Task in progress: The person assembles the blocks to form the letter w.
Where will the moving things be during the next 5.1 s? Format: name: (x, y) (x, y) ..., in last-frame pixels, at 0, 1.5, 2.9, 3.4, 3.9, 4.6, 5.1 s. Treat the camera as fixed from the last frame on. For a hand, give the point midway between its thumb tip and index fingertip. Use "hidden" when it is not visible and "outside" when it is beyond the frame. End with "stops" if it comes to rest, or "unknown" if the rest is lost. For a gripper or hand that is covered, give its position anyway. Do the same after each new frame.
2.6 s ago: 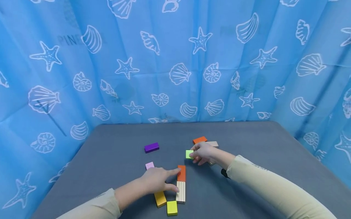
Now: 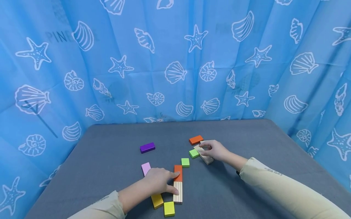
short plain wooden block: (204, 143) (207, 143) (208, 146) (202, 167) (200, 175) (196, 173) (196, 173)
right hand: (202, 150) (213, 142) (210, 140) (202, 160) (200, 171) (196, 170) (196, 170)

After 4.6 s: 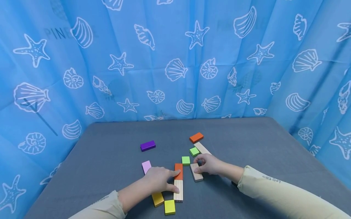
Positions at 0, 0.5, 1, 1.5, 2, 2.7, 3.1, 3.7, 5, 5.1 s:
orange rectangular block: (196, 137) (196, 137) (196, 137) (196, 137) (196, 137) (196, 138) (200, 136) (207, 137) (206, 179) (205, 184)
right hand: (197, 169) (197, 168) (197, 168) (199, 164) (206, 139) (202, 136) (207, 137) (214, 133) (207, 171) (206, 175)

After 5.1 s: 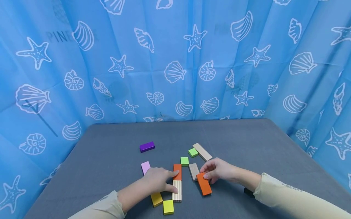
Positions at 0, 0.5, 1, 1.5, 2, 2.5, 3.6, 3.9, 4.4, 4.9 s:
orange rectangular block: (203, 184) (203, 191) stops
light green square block: (193, 152) (193, 152) (193, 152) (193, 152) (193, 152) (193, 152) (192, 152) (194, 152) (199, 144) (211, 167)
left hand: (183, 183) (183, 183) (183, 183) (183, 183) (183, 183) (183, 183) (201, 177) stops
right hand: (205, 175) (204, 184) (203, 188) (203, 189) (203, 189) (202, 188) (196, 151) (197, 153) (203, 143) (214, 166)

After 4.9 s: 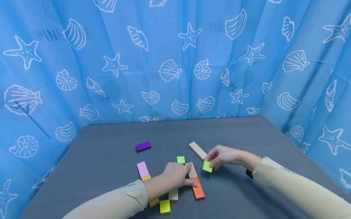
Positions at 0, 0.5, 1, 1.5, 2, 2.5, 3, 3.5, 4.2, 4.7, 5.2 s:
light green square block: (207, 166) (213, 182) (213, 196) (212, 201) stops
right hand: (210, 164) (216, 179) (215, 192) (213, 195) (214, 197) (213, 191) (212, 174) (210, 160) (178, 138) (160, 145) (155, 149)

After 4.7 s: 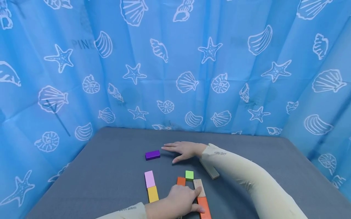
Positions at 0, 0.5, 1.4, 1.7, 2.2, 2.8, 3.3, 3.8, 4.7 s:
purple rectangular block: (152, 155) (154, 154) (183, 149) (197, 147) (211, 156) (226, 168) (231, 175) stops
long plain wooden block: (212, 171) (212, 171) (212, 171) (212, 171) (212, 171) (212, 171) (212, 171) (210, 165) (222, 160)
right hand: (170, 155) (165, 158) (189, 149) (200, 143) (215, 147) (225, 158) (222, 169) (218, 174) (232, 152)

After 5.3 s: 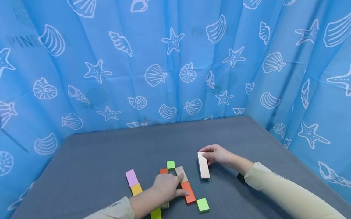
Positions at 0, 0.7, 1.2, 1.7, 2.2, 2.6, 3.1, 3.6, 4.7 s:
purple rectangular block: (200, 150) (200, 150) (200, 150) (200, 150) (200, 150) (200, 150) (200, 152) (202, 144) (202, 161)
long plain wooden block: (203, 165) (206, 178) (206, 182) stops
right hand: (203, 153) (207, 173) (206, 176) (207, 177) (207, 177) (208, 166) (209, 157) (208, 140) (205, 157)

